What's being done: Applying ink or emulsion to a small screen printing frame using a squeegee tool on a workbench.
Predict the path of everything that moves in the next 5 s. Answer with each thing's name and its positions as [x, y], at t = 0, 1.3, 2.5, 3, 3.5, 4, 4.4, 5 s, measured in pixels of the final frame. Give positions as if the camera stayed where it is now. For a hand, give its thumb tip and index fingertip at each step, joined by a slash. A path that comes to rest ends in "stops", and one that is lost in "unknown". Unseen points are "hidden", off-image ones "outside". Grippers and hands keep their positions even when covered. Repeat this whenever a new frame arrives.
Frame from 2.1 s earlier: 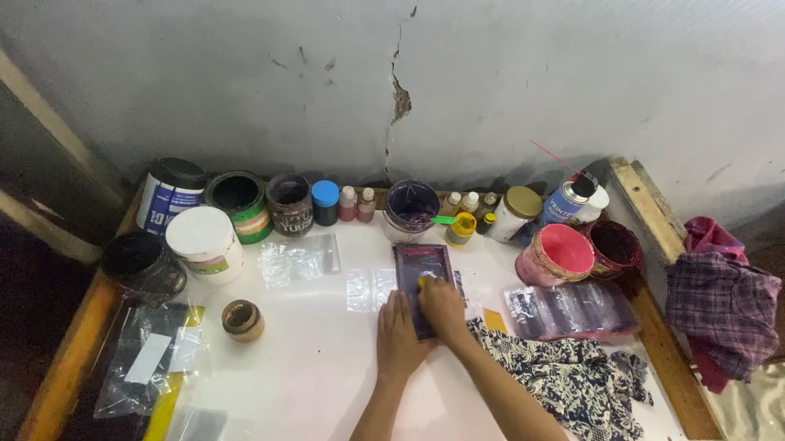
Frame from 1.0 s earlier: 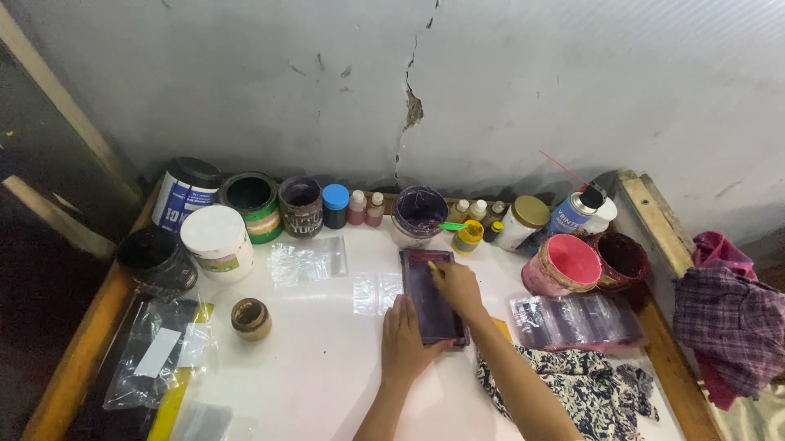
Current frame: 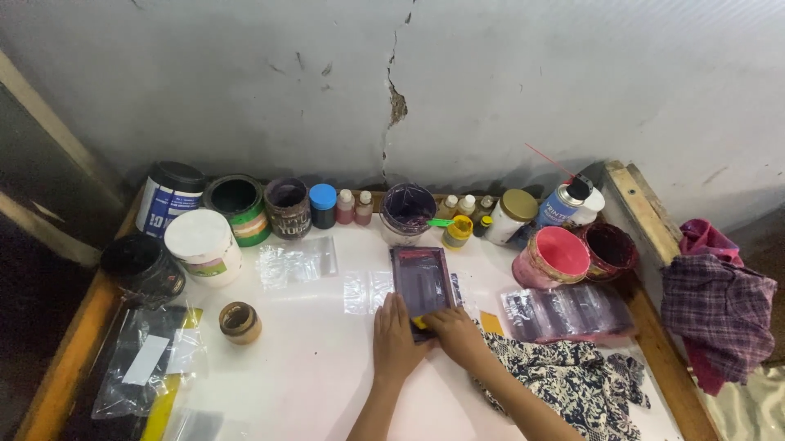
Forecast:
small yellow squeegee: [423, 322] [430, 315] [426, 323] [428, 316] [416, 286] [422, 325] [423, 278] [415, 297]
right hand: [434, 333]/[423, 321] [440, 318]/[424, 314] [435, 335]/[425, 323] [429, 321]/[431, 324] [419, 288]/[416, 284] [436, 335]/[424, 324] [425, 283]/[419, 278] [424, 302]/[411, 293]

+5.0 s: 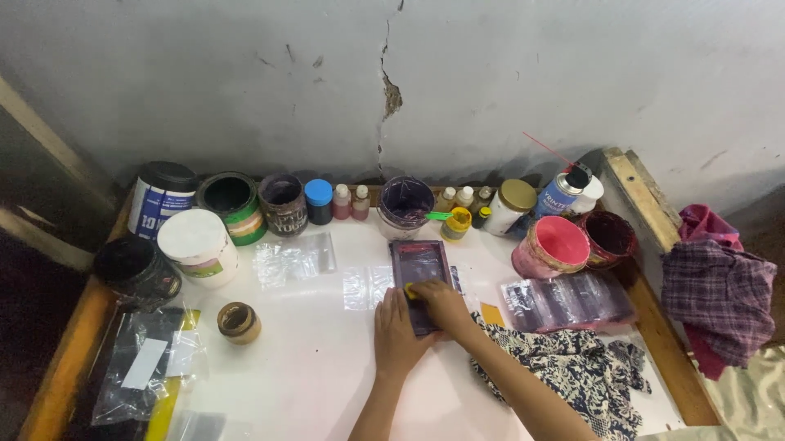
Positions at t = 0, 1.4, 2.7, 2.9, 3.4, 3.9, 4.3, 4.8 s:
small yellow squeegee: [415, 292] [431, 307] [428, 316] [429, 272] [422, 272] [427, 314] [429, 274] [421, 282]
left hand: [445, 334]/[399, 290] [400, 285]/[402, 254] stops
right hand: [424, 296]/[410, 287] [442, 304]/[423, 305] [437, 322]/[420, 319] [437, 277]/[426, 277] [430, 273]/[418, 270] [444, 323]/[424, 310] [434, 278]/[426, 275] [430, 282]/[416, 281]

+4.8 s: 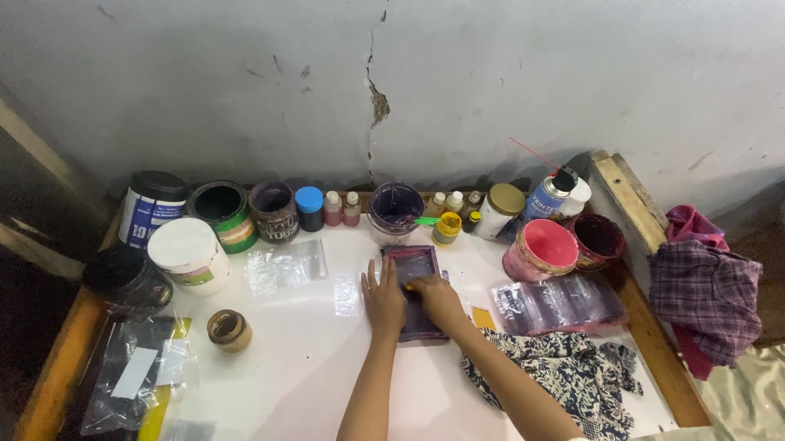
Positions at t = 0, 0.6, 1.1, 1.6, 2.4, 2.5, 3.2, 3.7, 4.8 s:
small yellow squeegee: [412, 287] [424, 310] [409, 271] [416, 314] [408, 272] [411, 279] [416, 321] [421, 329] [426, 325]
left hand: [392, 287]/[393, 261] [391, 289]/[393, 261] [391, 287]/[391, 260] [392, 288]/[390, 261] [391, 286]/[390, 261] [390, 286]/[389, 261] [391, 288]/[388, 261] [390, 290]/[389, 260] [406, 314]/[388, 308]
right hand: [421, 287]/[408, 286] [427, 315]/[421, 314] [410, 270]/[402, 269] [422, 313]/[409, 310] [412, 272]/[402, 268] [417, 281]/[404, 277] [431, 327]/[412, 317] [430, 333]/[419, 335] [462, 314]/[463, 295]

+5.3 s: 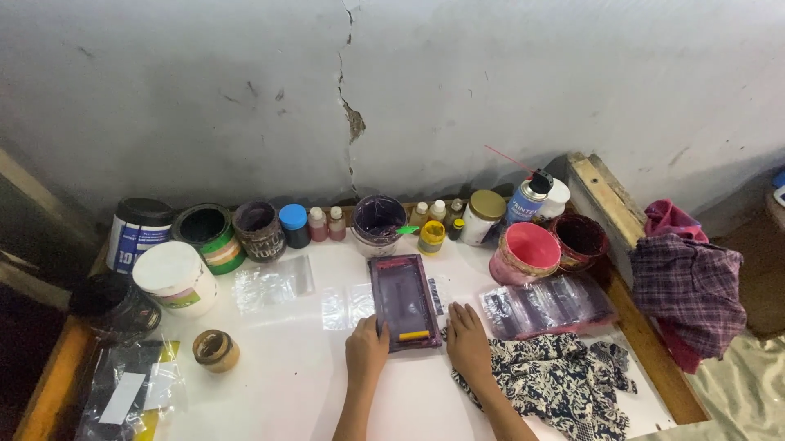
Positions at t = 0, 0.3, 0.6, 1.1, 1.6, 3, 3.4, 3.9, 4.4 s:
small yellow squeegee: [413, 336] [413, 336] [406, 333] [373, 341] [389, 343] stops
small purple-stained screen printing frame: [404, 303] [403, 301] [402, 299] [367, 305] [380, 307] stops
left hand: [384, 324]/[379, 322] [382, 324]/[377, 322] [380, 323]/[376, 321] [345, 335]/[336, 326] [360, 333]/[354, 328] [443, 374]/[437, 352] [442, 379]/[445, 374] stops
right hand: [448, 322]/[450, 305] [447, 322]/[450, 305] [447, 323]/[451, 305] [449, 321]/[462, 303] [451, 321]/[465, 300] [451, 355]/[451, 344] [443, 343]/[433, 323] [451, 341]/[437, 323] [454, 339]/[438, 320]

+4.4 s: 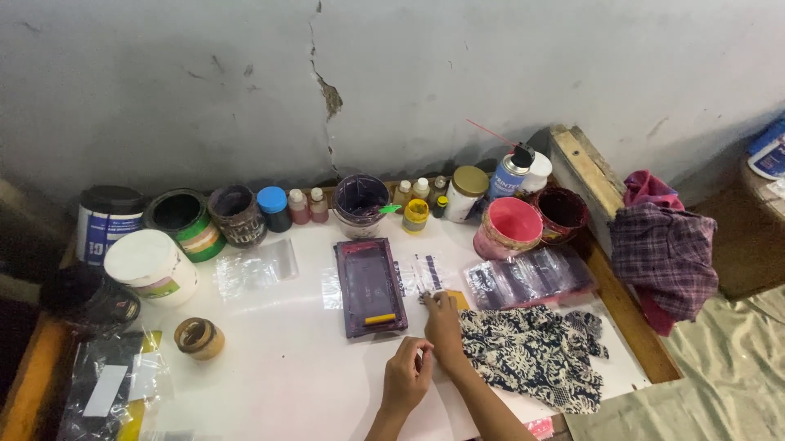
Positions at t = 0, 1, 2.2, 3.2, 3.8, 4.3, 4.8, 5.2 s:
left hand: [427, 353]/[430, 351] [428, 353]/[430, 350] [426, 354]/[429, 351] [424, 352]/[426, 350] [425, 353]/[427, 349] [423, 356]/[426, 353] [360, 343]/[342, 299] [393, 333]/[345, 281]
right hand: [441, 314]/[425, 296] [432, 305]/[418, 287] [448, 311]/[437, 292] [428, 308]/[409, 291] [415, 318]/[406, 309] [439, 318]/[424, 301] [444, 332]/[441, 315] [378, 327]/[377, 301]

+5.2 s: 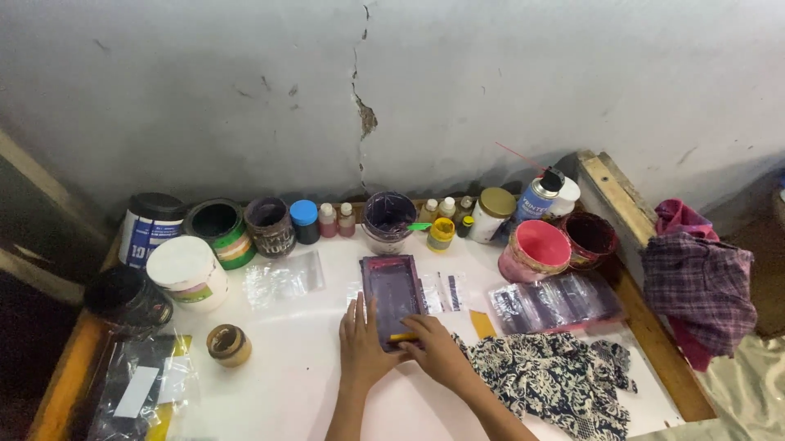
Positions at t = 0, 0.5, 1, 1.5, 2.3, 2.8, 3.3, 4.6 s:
small yellow squeegee: [404, 337] [398, 337] [400, 320] [392, 275] [398, 325] [392, 282] [394, 277] [383, 267]
right hand: [403, 345]/[403, 319] [399, 340]/[396, 337] [397, 323]/[404, 330] [397, 278]/[390, 274] [402, 328]/[408, 337] [394, 284]/[400, 292] [399, 284]/[402, 291] [391, 269]/[387, 271]

